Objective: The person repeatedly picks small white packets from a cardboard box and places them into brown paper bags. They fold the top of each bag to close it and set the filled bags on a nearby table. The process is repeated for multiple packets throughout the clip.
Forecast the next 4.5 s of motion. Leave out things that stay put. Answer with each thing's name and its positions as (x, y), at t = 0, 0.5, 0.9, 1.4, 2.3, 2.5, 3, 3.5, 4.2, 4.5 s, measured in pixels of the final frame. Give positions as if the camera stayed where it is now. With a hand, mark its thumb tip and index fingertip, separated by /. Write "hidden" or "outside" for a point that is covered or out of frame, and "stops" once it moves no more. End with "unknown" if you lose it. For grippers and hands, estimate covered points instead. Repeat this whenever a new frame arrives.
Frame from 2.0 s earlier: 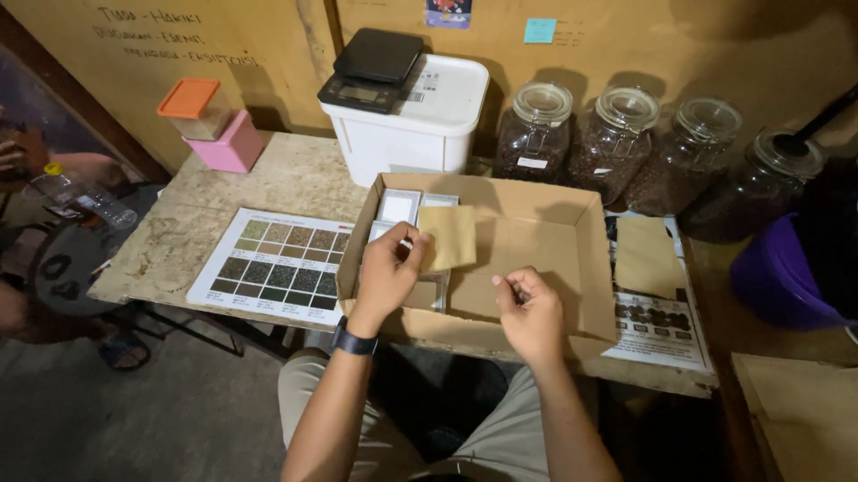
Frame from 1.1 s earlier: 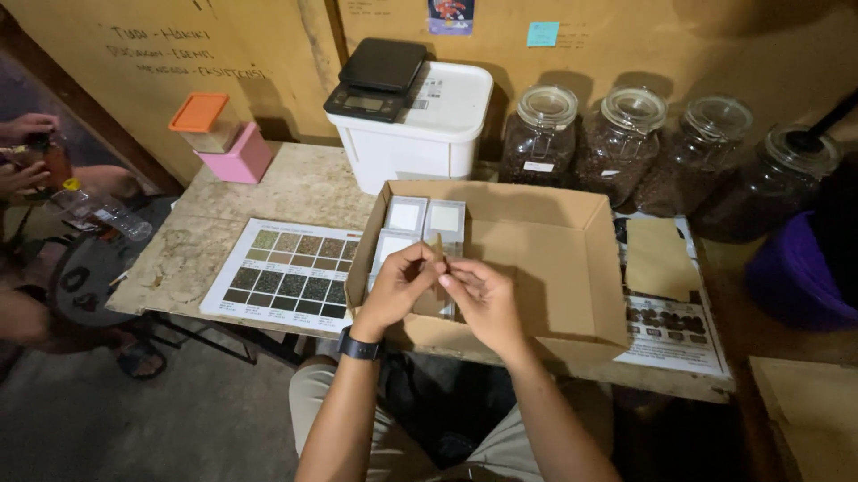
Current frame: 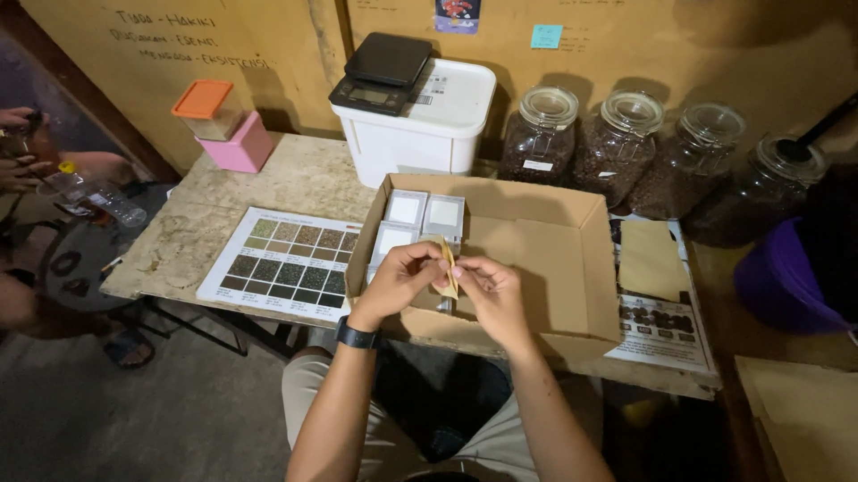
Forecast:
brown paper bag: (449, 268) (434, 248) (457, 253) (434, 257) (419, 255) (420, 252) (419, 242) (419, 247) (395, 245) (396, 243)
left hand: (450, 268)/(450, 273) (449, 271)/(451, 283) (454, 274)/(463, 282) (450, 274)/(458, 278) (414, 230)/(413, 205) (415, 228)/(414, 198) (408, 218)/(401, 183) (407, 228)/(399, 197) (363, 220)/(378, 213) (361, 217)/(378, 210)
right hand: (452, 270)/(450, 263) (468, 274)/(454, 278) (481, 285)/(458, 284) (468, 279)/(458, 275) (450, 287)/(437, 286) (439, 295)/(430, 284) (433, 294)/(427, 278) (420, 296)/(417, 280) (448, 243)/(443, 225) (448, 236)/(440, 224)

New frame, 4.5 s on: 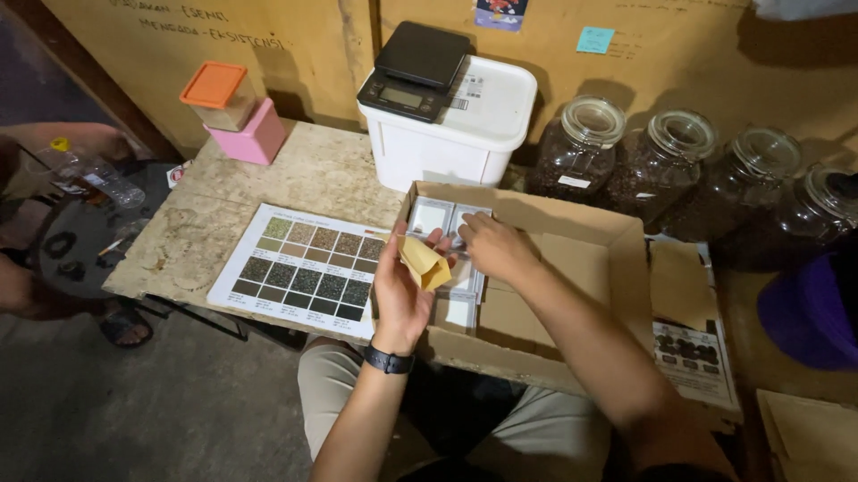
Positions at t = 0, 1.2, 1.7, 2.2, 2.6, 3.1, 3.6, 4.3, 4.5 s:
brown paper bag: (424, 262) (426, 243) (426, 241) (430, 244) (434, 246) (430, 244) (433, 244) (470, 239) (461, 248)
small white packet: (468, 222) (475, 240) (468, 244) (462, 246) (471, 248) (454, 244) hidden hidden hidden
left hand: (391, 235)/(405, 223) (388, 223)/(409, 228) (389, 222)/(412, 225) (398, 224)/(410, 230) (404, 227)/(414, 235) (398, 226)/(413, 234) (404, 230)/(421, 236) (478, 259)/(463, 234) (474, 245)/(467, 236)
right hand: (471, 248)/(463, 234) (472, 245)/(483, 238) (473, 246)/(474, 245) (475, 242)/(464, 249) (467, 247)/(464, 247) (461, 251)/(460, 255) (460, 263)/(454, 254) (478, 234)/(505, 178) (466, 222)/(472, 226)

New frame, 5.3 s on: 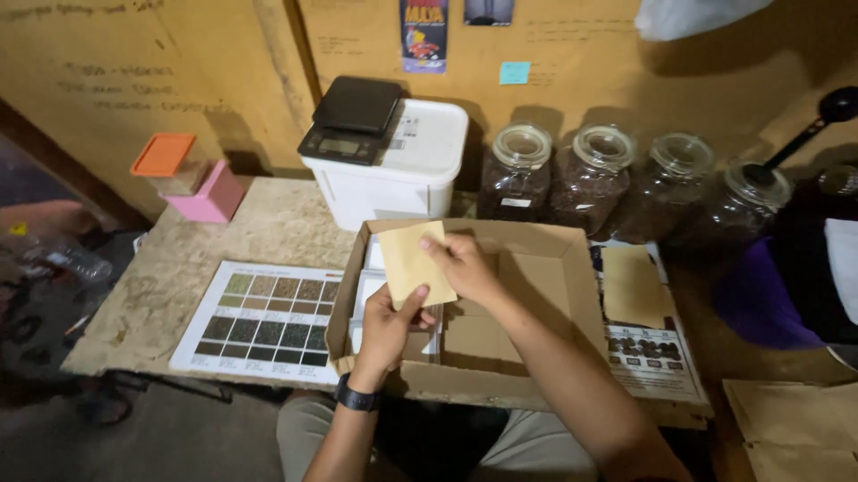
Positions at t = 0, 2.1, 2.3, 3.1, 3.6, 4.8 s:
brown paper bag: (417, 264) outside outside outside hidden hidden
brown paper bag: (633, 285) (633, 285) (633, 285) (633, 285) (631, 289) (666, 316)
left hand: (423, 288)/(422, 295) (441, 271)/(424, 285) (419, 300)/(412, 305) (449, 322)/(446, 331) (458, 324)/(451, 328) (460, 328)/(451, 329)
right hand: (417, 247)/(425, 268) outside outside (632, 348)/(629, 313) (625, 336)/(623, 315) (691, 335)/(701, 348)

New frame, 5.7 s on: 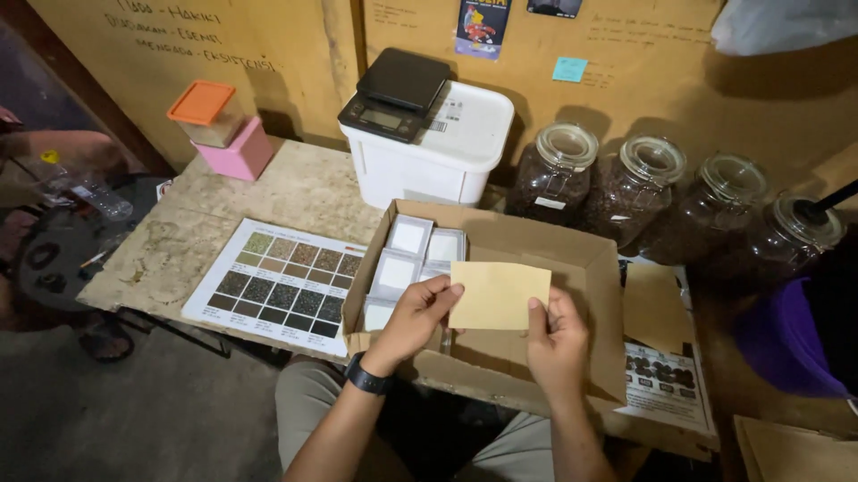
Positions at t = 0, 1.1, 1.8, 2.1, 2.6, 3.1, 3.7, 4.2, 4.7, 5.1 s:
brown paper bag: (499, 296) (459, 281) (459, 284) (452, 268) (454, 283) (435, 301) (427, 304) (442, 305) (440, 306) (450, 310)
left hand: (458, 285)/(448, 310) (468, 313)/(457, 318) (469, 310)/(465, 324) (461, 309)/(461, 325) (442, 312)/(447, 292) (425, 286)/(412, 258) (409, 298)/(403, 259) (433, 296)/(416, 248) (423, 294)/(421, 259) (436, 300)/(432, 260)
right hand: (533, 303)/(533, 287) (464, 331)/(467, 312) (481, 321)/(481, 325) (472, 336)/(475, 320) (479, 326)/(471, 324) (465, 348)/(467, 335) (465, 356)/(455, 329) (486, 351)/(477, 324) (474, 360)/(479, 338) (469, 361)/(457, 344)

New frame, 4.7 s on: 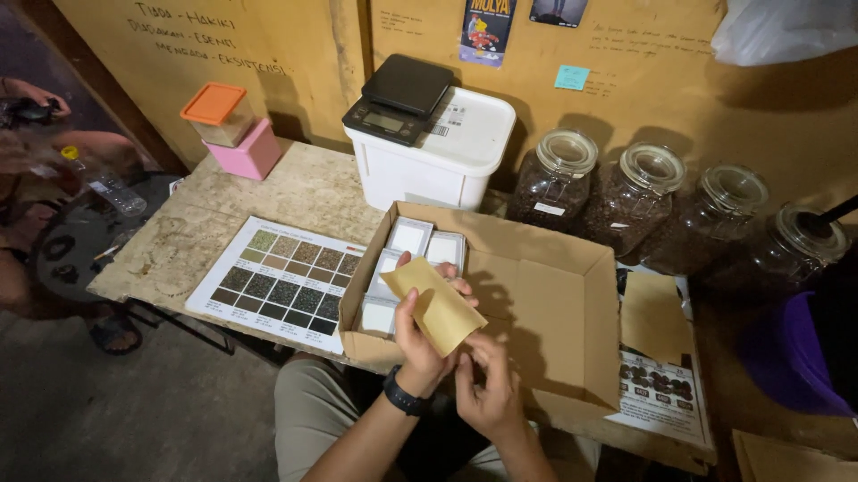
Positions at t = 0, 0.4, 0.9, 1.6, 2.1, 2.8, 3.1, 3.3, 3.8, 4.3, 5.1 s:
brown paper bag: (433, 304) (443, 308) (449, 308) (463, 316) (403, 282) (390, 275) (391, 274) (392, 275) (391, 273) (383, 263) (411, 268)
small white packet: (435, 284) (435, 284) (435, 284) (435, 284) (435, 284) (435, 284) (436, 287) (436, 289) (459, 270) (471, 270) (474, 292)
left hand: (416, 290)/(415, 257) (428, 297)/(426, 258) (442, 307)/(431, 256) (457, 315)/(453, 266) (382, 265)/(395, 250) (355, 263)/(367, 249) (356, 260)/(366, 245) (357, 261)/(368, 245) (356, 263)/(363, 246) (375, 263)/(340, 248) (417, 275)/(364, 232)
right hand: (464, 359)/(469, 336) (461, 360)/(450, 343) (460, 361)/(456, 355) (455, 360)/(459, 347) (519, 353)/(511, 336) (443, 308)/(447, 276) (441, 308)/(446, 274) (442, 307)/(446, 282) (467, 268)/(469, 246) (474, 255)/(471, 244) (461, 270)/(459, 263)

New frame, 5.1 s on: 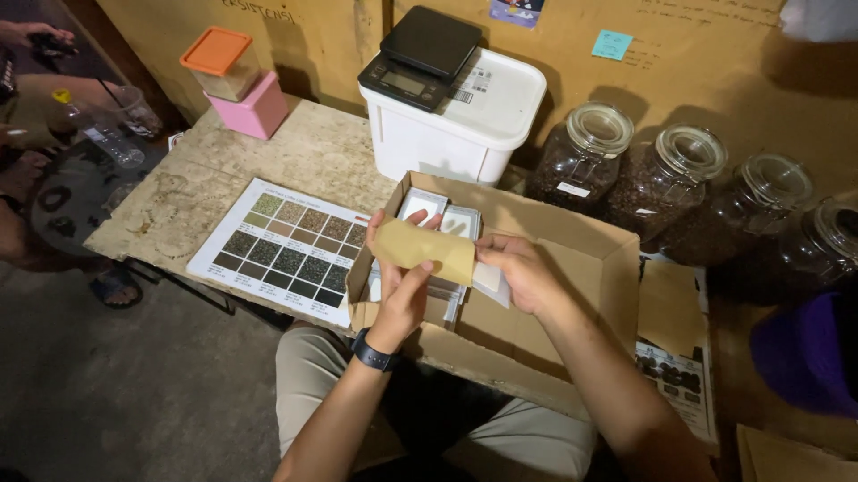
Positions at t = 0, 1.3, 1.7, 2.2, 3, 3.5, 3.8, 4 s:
brown paper bag: (425, 252) (410, 249) (411, 254) (431, 259) (465, 242) (468, 231) (474, 233) (481, 238)
small white packet: (487, 278) (469, 265) (466, 273) hidden hidden hidden hidden hidden
left hand: (431, 260)/(376, 211) (420, 243)/(376, 207) (425, 251)/(373, 212) (450, 262)/(395, 208) (450, 226)/(455, 247) (467, 246)/(462, 252) (473, 254)/(465, 248) (481, 276)/(472, 263)
right hand: (474, 253)/(472, 246) (464, 257)/(463, 247) (459, 269)/(452, 260) (460, 276)/(459, 269) (494, 222)/(485, 227) (492, 226)/(499, 218) (479, 221)/(485, 210) (500, 214)/(496, 212)

